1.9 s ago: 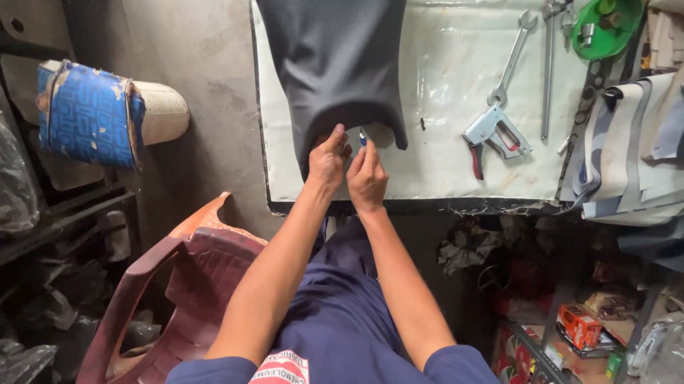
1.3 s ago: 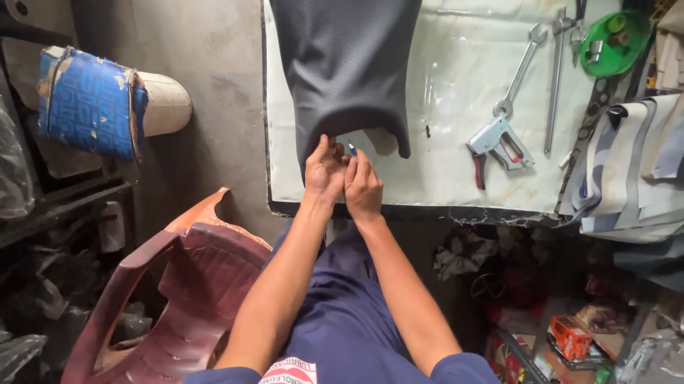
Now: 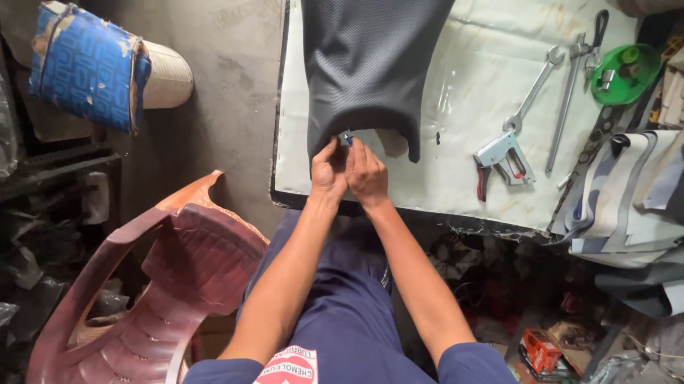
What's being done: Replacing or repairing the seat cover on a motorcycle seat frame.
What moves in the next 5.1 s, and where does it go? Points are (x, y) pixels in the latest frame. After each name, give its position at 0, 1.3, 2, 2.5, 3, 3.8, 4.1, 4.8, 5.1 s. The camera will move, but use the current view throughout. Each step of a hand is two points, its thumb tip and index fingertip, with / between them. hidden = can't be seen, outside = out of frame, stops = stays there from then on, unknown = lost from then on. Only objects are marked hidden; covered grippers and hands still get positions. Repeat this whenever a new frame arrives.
black vinyl-covered motorcycle seat: (371, 45) (367, 39) (361, 43) (364, 48) (363, 25) (372, 2) outside (360, 31) (356, 34)
blue and white pen: (349, 142) hidden (364, 139) (362, 140) (375, 138) (450, 164) (477, 173) stops
left hand: (334, 137)/(338, 137) (343, 132)/(346, 128) (353, 128)/(353, 128) (354, 130)/(353, 134) (362, 122)/(364, 124) (352, 120)/(355, 74) (341, 111)/(355, 84) (364, 162)/(352, 135) (355, 162)/(327, 125)
right hand: (352, 147)/(355, 136) (357, 158)/(361, 149) (363, 145)/(371, 136) (363, 145)/(369, 137) (372, 142)/(380, 134) (449, 149)/(466, 138) (394, 112)/(385, 82) (389, 154)/(388, 136) (373, 142)/(370, 133)

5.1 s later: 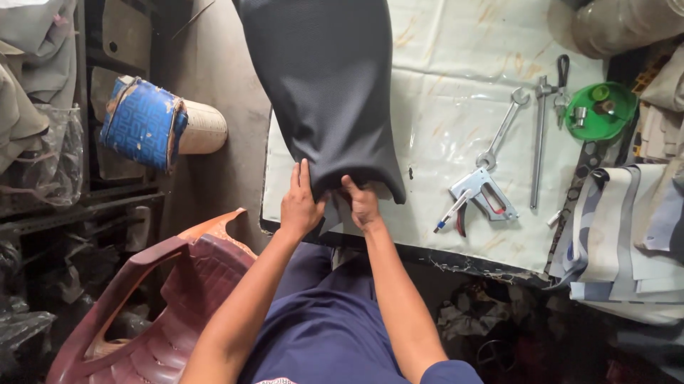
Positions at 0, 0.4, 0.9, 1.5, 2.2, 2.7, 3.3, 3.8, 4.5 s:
black vinyl-covered motorcycle seat: (326, 85) (348, 144) (322, 230) (309, 231) (328, 222) (335, 232) (344, 254) (342, 247) (310, 239)
metal staple gun: (482, 196) (482, 196) (482, 196) (482, 196) (482, 196) (482, 196) (468, 182) (501, 204) (352, 322)
left hand: (328, 194)/(302, 160) (323, 220)/(319, 199) (290, 306)/(288, 287) (265, 276)/(304, 242) (282, 264)/(291, 254) (305, 265)/(313, 260) (312, 289)/(303, 287) (321, 299)/(317, 292) (298, 303)/(293, 293)
right hand: (345, 176)/(344, 169) (341, 159)/(345, 173) (278, 237)/(308, 258) (285, 268)/(288, 285) (307, 272)/(321, 284) (347, 264)/(385, 219) (447, 195)/(487, 176) (491, 214)/(497, 203) (379, 365)/(348, 287)

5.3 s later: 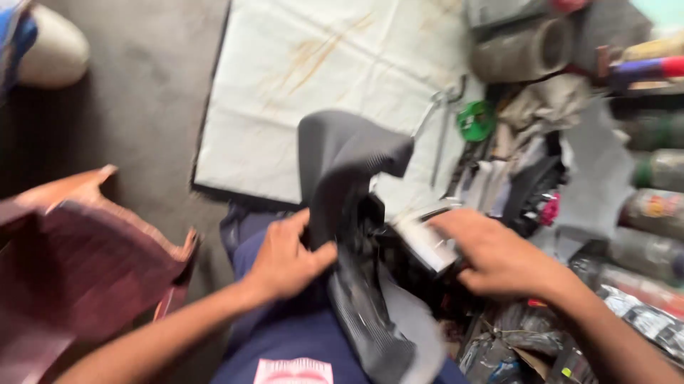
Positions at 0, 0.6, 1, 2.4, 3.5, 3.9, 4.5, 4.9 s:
black vinyl-covered motorcycle seat: (347, 203) (373, 206) (361, 208) (382, 223) (375, 211) (354, 196) (354, 204) (361, 225)
metal staple gun: (427, 243) (435, 204) (435, 204) (435, 204) (407, 259) (383, 247) (390, 245) (437, 173)
left hand: (334, 245)/(326, 233) (335, 229)/(332, 181) (332, 241)/(333, 193) (358, 230)/(344, 207) (357, 224)/(340, 204) (347, 223)/(331, 203) (339, 229)/(331, 192) (327, 215)/(330, 164)
right hand: (465, 269)/(431, 225) (382, 230)/(380, 209) (341, 238)/(352, 229) (454, 203)/(452, 203) (439, 286)/(423, 245) (420, 276)/(404, 239) (426, 276)/(396, 224) (424, 184)/(438, 182)

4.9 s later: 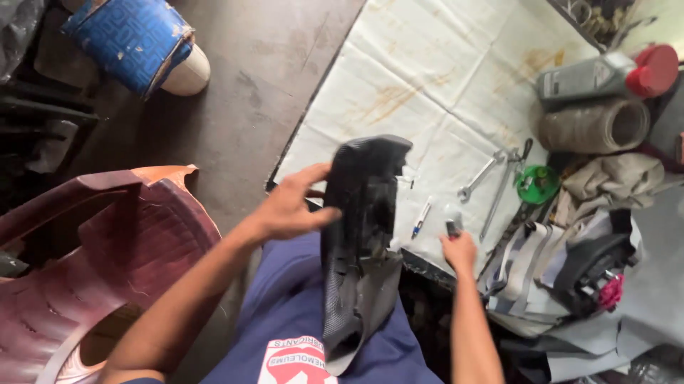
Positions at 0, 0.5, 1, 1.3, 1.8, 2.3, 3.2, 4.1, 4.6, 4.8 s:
black vinyl-covered motorcycle seat: (361, 224) (366, 217) (351, 211) (354, 218) (364, 223) (378, 233) (438, 262) (433, 259) (418, 238) (419, 229)
metal staple gun: (454, 225) (427, 235) (427, 235) (427, 235) (427, 235) (427, 235) (470, 270) (442, 261) (466, 267) (433, 251)
left hand: (333, 208)/(344, 164) (344, 204)/(362, 167) (327, 193)/(352, 156) (331, 203)/(348, 173) (343, 202)/(355, 177) (354, 206)/(357, 184) (441, 235)/(458, 216) (435, 227)/(460, 211) (415, 209)/(433, 179) (419, 193)/(426, 169)
right hand: (440, 235)/(455, 237) (357, 217)/(361, 199) (329, 202)/(343, 195) (341, 207)/(350, 204) (347, 215)/(357, 207) (472, 247)/(473, 240) (466, 294)/(469, 255) (462, 266)/(465, 248) (473, 295)/(469, 267) (433, 265)/(438, 256)

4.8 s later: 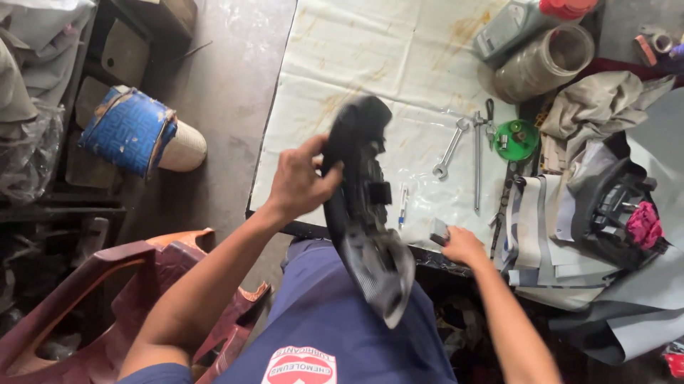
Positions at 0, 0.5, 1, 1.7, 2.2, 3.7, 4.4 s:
black vinyl-covered motorcycle seat: (358, 197) (380, 194) (359, 189) (359, 195) (358, 187) (357, 189) (327, 179)
metal staple gun: (440, 234) (456, 227) stops
left hand: (341, 164)/(342, 142) (344, 172)/(326, 157) (335, 206)/(309, 175) (347, 178)/(317, 183) (340, 172)/(336, 166) (335, 165)/(312, 181) (349, 149)/(308, 132)
right hand: (445, 248)/(448, 237) (429, 196)/(417, 183) (373, 205)/(409, 198) (377, 197)/(410, 194) (375, 221)/(368, 191) (352, 200)/(346, 174) (343, 218)/(328, 226)

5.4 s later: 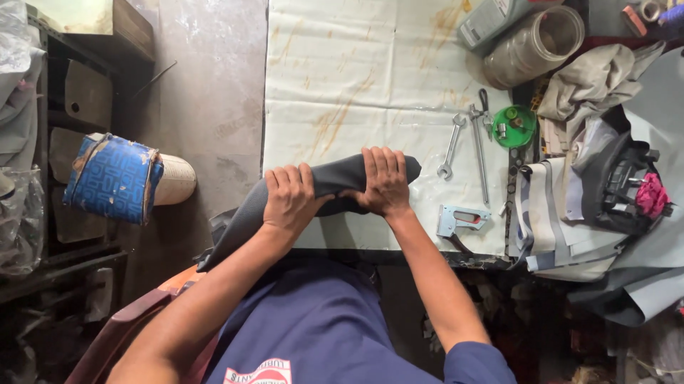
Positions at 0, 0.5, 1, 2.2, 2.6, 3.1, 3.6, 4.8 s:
left hand: (331, 196)/(298, 172) (338, 193)/(321, 160) (338, 189)/(327, 166) (336, 184)/(322, 165) (340, 183)/(323, 164) (336, 185)/(324, 163) (337, 185)/(328, 176) (341, 167)/(331, 161)
right hand: (337, 196)/(368, 148) (340, 190)/(367, 154) (346, 195)/(375, 168) (343, 189)/(365, 162) (339, 206)/(351, 182) (343, 180)/(345, 159) (337, 163)/(346, 167) (344, 165)/(346, 160)

